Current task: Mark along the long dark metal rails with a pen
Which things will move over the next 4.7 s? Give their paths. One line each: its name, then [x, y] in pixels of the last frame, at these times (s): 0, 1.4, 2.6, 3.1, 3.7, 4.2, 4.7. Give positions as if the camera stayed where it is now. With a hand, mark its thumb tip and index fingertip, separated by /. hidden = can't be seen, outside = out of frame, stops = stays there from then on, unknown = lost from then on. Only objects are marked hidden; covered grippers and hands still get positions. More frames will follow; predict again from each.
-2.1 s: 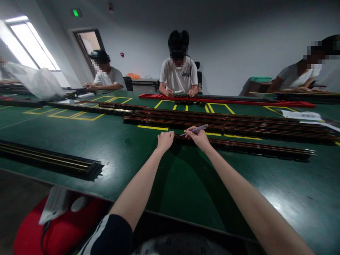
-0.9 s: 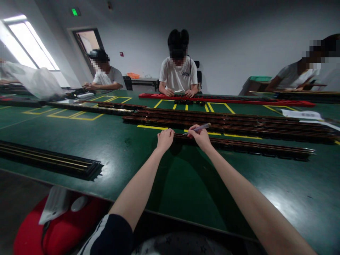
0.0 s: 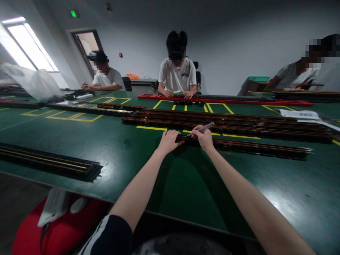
bundle of dark copper-toned rails: [232, 146] [228, 146] [228, 146] [228, 146] [228, 146] [228, 145] [225, 145]
left hand: [183, 141]/[181, 136] [178, 139]/[180, 134] [179, 139]/[180, 136] [179, 139]/[181, 136] [179, 139]/[180, 136] [178, 138]/[181, 135] [175, 138]/[181, 134]

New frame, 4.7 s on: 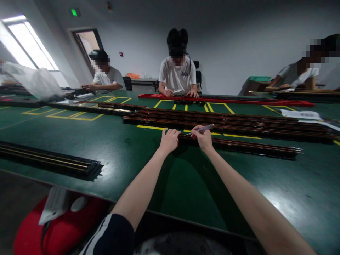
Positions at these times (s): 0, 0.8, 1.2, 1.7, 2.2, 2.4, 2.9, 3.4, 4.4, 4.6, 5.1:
light purple pen: [201, 130] [205, 129] stops
bundle of dark copper-toned rails: [225, 145] [221, 145] [221, 145] [221, 145] [221, 144] [221, 144] [220, 144] [217, 144] [210, 142] stops
left hand: [176, 138]/[181, 134] [176, 137]/[181, 133] [180, 139]/[181, 134] [183, 139]/[180, 134] [183, 139]/[180, 134] [183, 139]/[180, 134] [182, 138]/[180, 134] [179, 137]/[181, 133] [174, 137]/[181, 133] [173, 137]/[181, 133] [177, 137]/[181, 133]
right hand: [191, 130]/[192, 132] [195, 130]/[196, 132] stops

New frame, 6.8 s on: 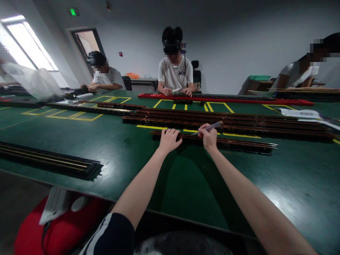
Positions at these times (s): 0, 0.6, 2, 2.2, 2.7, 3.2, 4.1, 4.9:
bundle of dark copper-toned rails: [209, 142] [203, 140] [200, 140] [200, 140] [200, 140] [199, 139] [198, 139] [193, 138]

